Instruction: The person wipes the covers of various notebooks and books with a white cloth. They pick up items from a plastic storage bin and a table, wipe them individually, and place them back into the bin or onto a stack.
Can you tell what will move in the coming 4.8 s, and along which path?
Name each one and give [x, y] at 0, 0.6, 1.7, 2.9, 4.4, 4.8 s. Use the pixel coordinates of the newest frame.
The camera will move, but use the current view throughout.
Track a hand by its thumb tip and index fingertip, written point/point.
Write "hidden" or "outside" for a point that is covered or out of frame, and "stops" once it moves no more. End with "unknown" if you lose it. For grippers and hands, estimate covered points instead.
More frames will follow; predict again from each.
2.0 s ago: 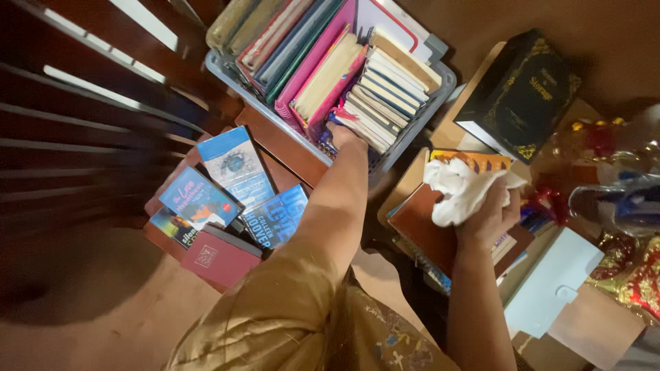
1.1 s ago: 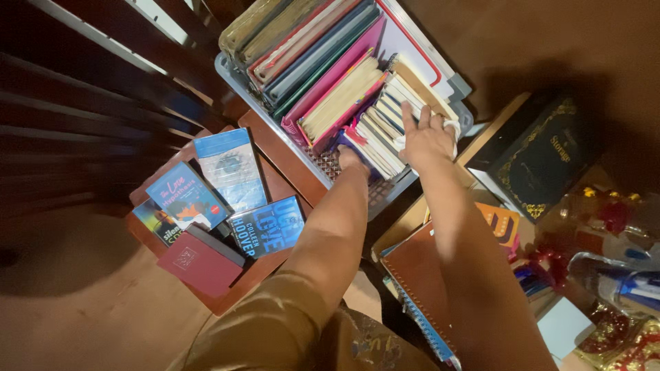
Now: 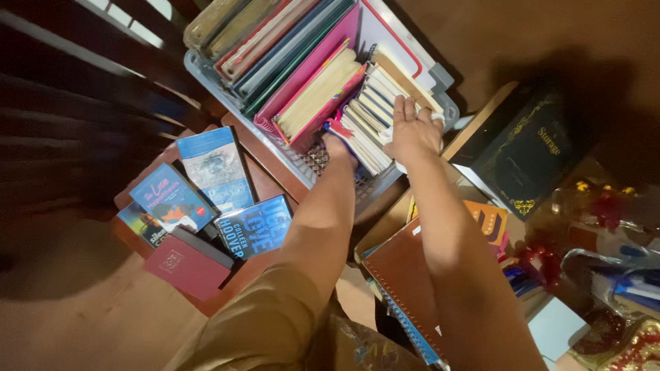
white cloth: [425, 118] [428, 122] [406, 141] [400, 141] [472, 196] [476, 278]
brown spiral notebook: [418, 278] [418, 278] [418, 278] [418, 278] [418, 278] [449, 277]
purple patterned notebook: [349, 146] [352, 151] [345, 165] stops
left hand: [328, 126]/[336, 121] [346, 133]/[335, 126] [314, 124]/[327, 112] [269, 120]/[259, 76] [398, 195]/[403, 185] [418, 242]/[416, 215]
right hand: [386, 152]/[402, 97] [394, 155]/[388, 115] [382, 167]/[359, 167] [380, 167]/[354, 166] [450, 203]/[445, 196] [460, 276]/[493, 263]

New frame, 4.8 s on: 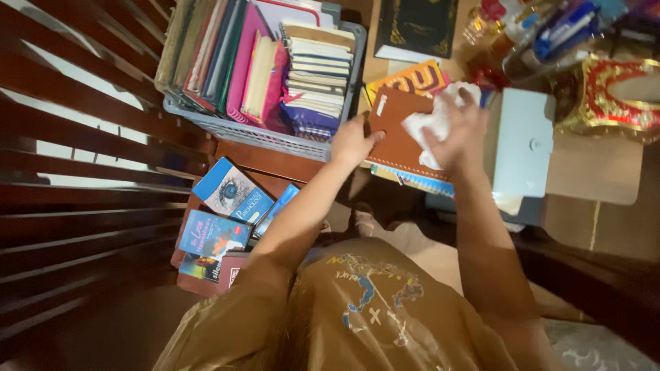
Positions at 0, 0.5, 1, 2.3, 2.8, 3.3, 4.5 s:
white cloth: [435, 122] [443, 123] [412, 141] [415, 100] [469, 138] [383, 125] [404, 144]
brown spiral notebook: [404, 132] [412, 147] [414, 148] [439, 93] [431, 125] [427, 135] [362, 144]
left hand: [382, 134]/[368, 116] [387, 144]/[385, 116] [385, 180]/[391, 146] [394, 109]/[396, 82] [374, 135]/[382, 102] [357, 113]/[394, 102] [300, 91]/[327, 94]
right hand: [423, 131]/[437, 99] [420, 156]/[435, 118] [426, 164]/[414, 146] [382, 150]/[392, 118] [479, 98]/[477, 102] [371, 171]/[371, 132] [414, 155]/[418, 141]

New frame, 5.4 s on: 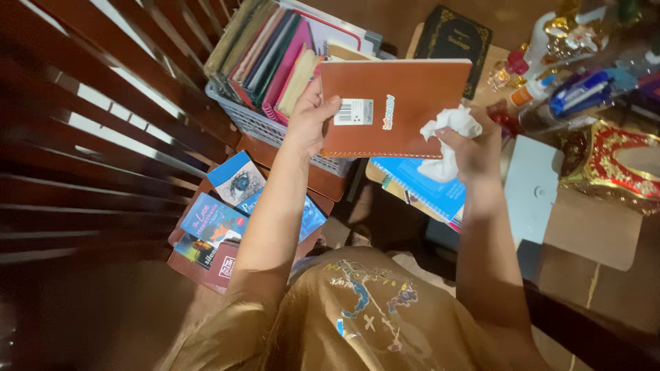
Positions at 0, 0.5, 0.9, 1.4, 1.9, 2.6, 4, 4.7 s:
white cloth: [449, 139] [395, 97] [398, 106] [376, 106] [376, 119] [350, 111] [449, 131] [529, 123]
brown spiral notebook: [392, 108] [347, 113] [340, 57] [328, 100] [324, 112] [319, 112] [324, 127] [324, 127]
blue spiral notebook: [423, 183] [423, 183] [423, 183] [423, 183] [423, 183] [423, 183] [439, 154] [458, 109]
left hand: [339, 98]/[340, 73] [314, 94]/[321, 82] [309, 100]/[301, 83] [300, 117]/[325, 113] [301, 115]/[330, 114] [302, 120]/[326, 118] [398, 144]/[385, 141] [414, 108]/[413, 100]
right hand: [441, 130]/[447, 117] [402, 118]/[407, 110] [390, 103]/[400, 71] [382, 110]/[376, 97] [382, 126]/[378, 108] [360, 114]/[350, 101] [420, 170]/[425, 143] [532, 140]/[529, 130]

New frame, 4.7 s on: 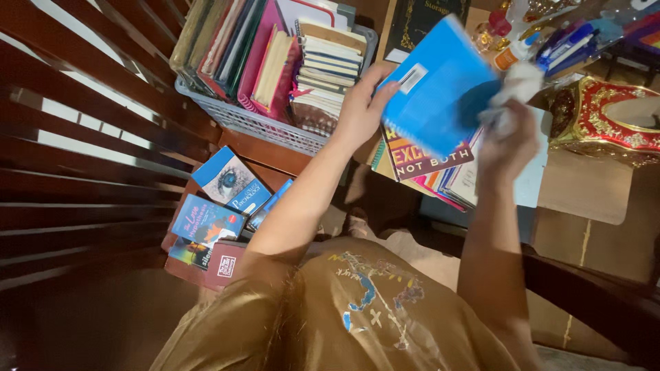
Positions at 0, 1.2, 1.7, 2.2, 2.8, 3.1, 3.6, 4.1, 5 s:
white cloth: [513, 95] [394, 114] [482, 107] [437, 146] [395, 157] [407, 144] [441, 113] [408, 104] [465, 105]
blue spiral notebook: [441, 88] [401, 128] [377, 124] [372, 114] [355, 43] [415, 9] [430, 18] stops
orange and maroon slogan notebook: [425, 146] [425, 146] [425, 146] [425, 146] [425, 146] [425, 146] [425, 146] [395, 131] [391, 93]
left hand: [397, 88]/[395, 80] [361, 125]/[362, 109] [343, 133]/[346, 116] [356, 136]/[348, 119] [333, 60]/[327, 47] [384, 11]/outside [381, 114]/[375, 118] [365, 122]/[371, 109] [365, 98]/[367, 85]
right hand: [516, 112]/[513, 102] [373, 151]/[372, 122] [491, 96]/[499, 86] [421, 120]/[419, 101] [410, 129]/[409, 123] [434, 122]/[436, 116] [437, 116]/[463, 98] [398, 133]/[400, 112] [486, 95]/[473, 78]

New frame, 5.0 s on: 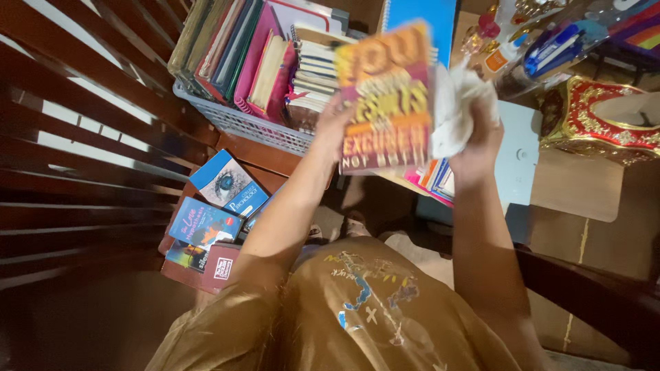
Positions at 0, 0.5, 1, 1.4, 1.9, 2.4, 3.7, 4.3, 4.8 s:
white cloth: [458, 108] [437, 139] [396, 120] [427, 113] [430, 126] [424, 132] [453, 117] [400, 143] [494, 109]
orange and maroon slogan notebook: [385, 98] [372, 87] [364, 62] [372, 76] [409, 102] [438, 93] [405, 113] [385, 73] [436, 98]
left hand: [360, 103]/[362, 90] [345, 84]/[347, 76] [335, 86]/[329, 76] [357, 81]/[341, 61] [387, 101]/[401, 111] [418, 109]/[423, 99] [372, 100]/[374, 88] [346, 82]/[348, 72] [364, 114]/[356, 64]
right hand: [478, 98]/[465, 82] [439, 96]/[423, 70] [379, 123]/[411, 100] [415, 120]/[433, 88] [425, 123]/[437, 97] [417, 135]/[430, 112] [446, 113]/[453, 92] [399, 139]/[434, 113] [507, 86]/[512, 78]

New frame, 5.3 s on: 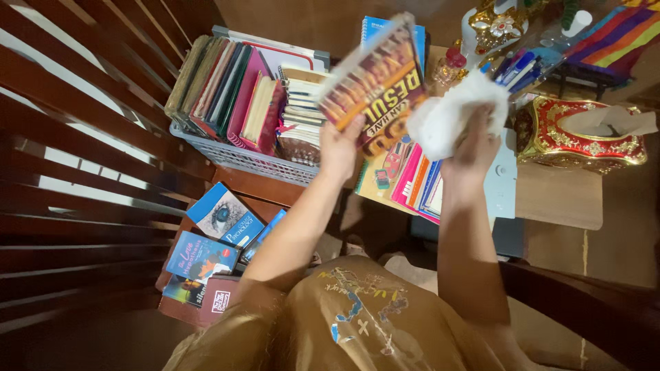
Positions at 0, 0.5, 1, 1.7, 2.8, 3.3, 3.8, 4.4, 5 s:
white cloth: [456, 115] [439, 116] [363, 120] [294, 119] [377, 136] [379, 137] [390, 138] [405, 150] [405, 150]
orange and maroon slogan notebook: [375, 89] [342, 87] [324, 91] [301, 135] [305, 144] [298, 148] [303, 146] [297, 147] [302, 151]
left hand: [362, 118]/[364, 104] [315, 108]/[315, 97] [302, 115]/[301, 104] [285, 142]/[301, 138] [284, 122]/[282, 124] [304, 131]/[300, 132] [303, 128]/[294, 136] [290, 128]/[286, 125] [291, 130]/[289, 132]
right hand: [486, 106]/[481, 95] [462, 111]/[467, 96] [371, 115]/[381, 92] [320, 127]/[307, 112] [395, 140]/[418, 106] [393, 141]/[412, 119] [396, 164]/[413, 139] [427, 302]/[431, 267] [409, 263]/[412, 235]

